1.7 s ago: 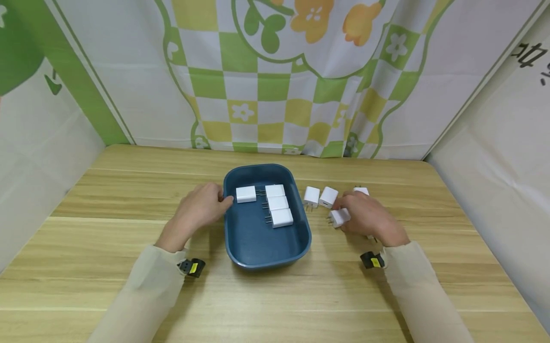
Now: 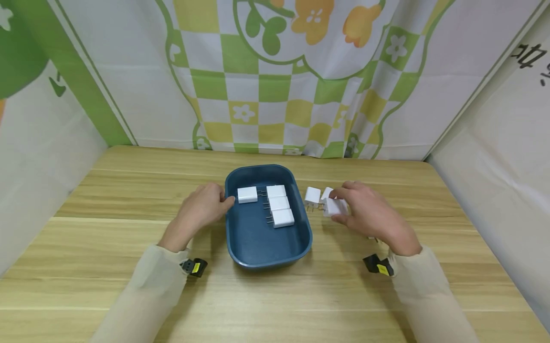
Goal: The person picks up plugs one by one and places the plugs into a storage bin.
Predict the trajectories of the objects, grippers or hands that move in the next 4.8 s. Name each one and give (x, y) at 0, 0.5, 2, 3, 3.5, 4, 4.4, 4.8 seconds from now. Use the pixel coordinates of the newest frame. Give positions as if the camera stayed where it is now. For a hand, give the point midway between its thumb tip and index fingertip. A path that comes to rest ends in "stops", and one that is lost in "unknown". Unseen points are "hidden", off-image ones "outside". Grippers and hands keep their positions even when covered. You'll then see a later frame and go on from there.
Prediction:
white charger plug: (334, 207) (326, 206) (286, 226) (285, 231) stops
right hand: (322, 208) (314, 207) (277, 225) (276, 229) stops

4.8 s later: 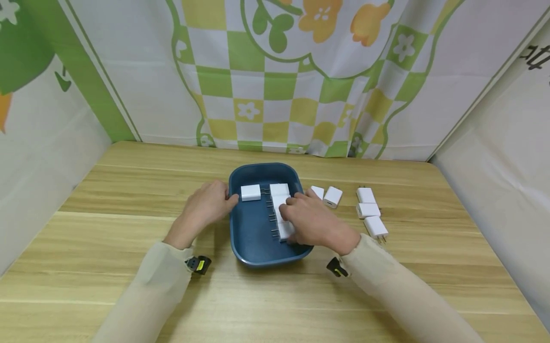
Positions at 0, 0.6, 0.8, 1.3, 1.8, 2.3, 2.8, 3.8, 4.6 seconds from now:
white charger plug: (318, 191) (318, 191) (318, 191) (318, 191) (318, 191) (318, 191) (316, 195) (317, 203) (320, 212)
right hand: (280, 229) (280, 225) (281, 223) (288, 217) (306, 201) (315, 195) (308, 196) (307, 206) (306, 215)

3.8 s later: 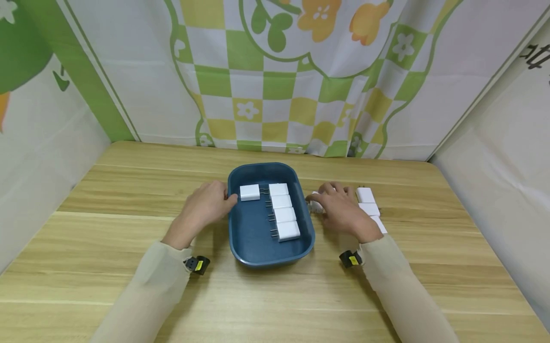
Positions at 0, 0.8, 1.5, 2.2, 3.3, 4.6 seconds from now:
white charger plug: (316, 203) (319, 212) (319, 212) (329, 195) (313, 199) (295, 225)
right hand: (306, 206) (305, 215) (307, 213) (315, 195) (301, 202) (283, 225)

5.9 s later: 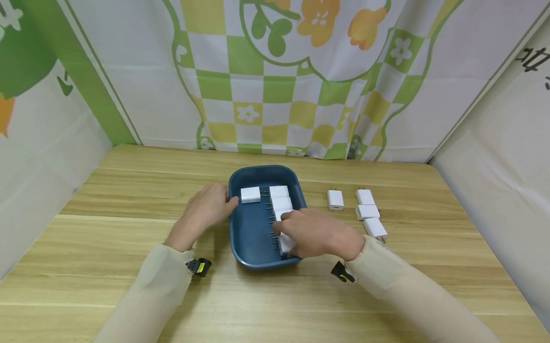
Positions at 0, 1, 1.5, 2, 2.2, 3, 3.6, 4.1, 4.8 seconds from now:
right hand: (277, 242) (276, 244) (276, 243) (277, 243) (277, 244) (276, 245) (279, 243) (275, 244) (279, 226)

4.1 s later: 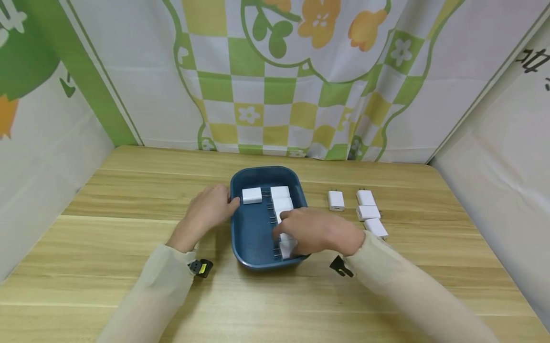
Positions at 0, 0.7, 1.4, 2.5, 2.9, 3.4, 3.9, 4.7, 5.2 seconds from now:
white charger plug: (336, 200) (336, 200) (336, 200) (336, 200) (337, 201) (337, 205) (339, 210) stops
right hand: (276, 245) (280, 226) (289, 218) (324, 190) (324, 198) (326, 206) (328, 209) (327, 215) (327, 213)

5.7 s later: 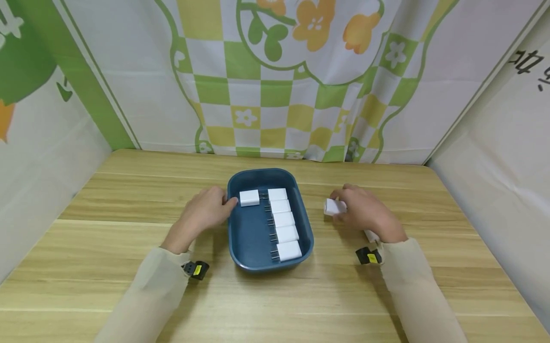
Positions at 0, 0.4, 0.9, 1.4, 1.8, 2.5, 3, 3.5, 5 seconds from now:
white charger plug: (334, 207) (333, 203) (330, 200) (319, 199) (306, 196) (275, 195) (259, 198) (252, 201) (248, 213)
right hand: (325, 208) (321, 204) (319, 200) (309, 201) (297, 198) (266, 196) (251, 199) (245, 202) (243, 213)

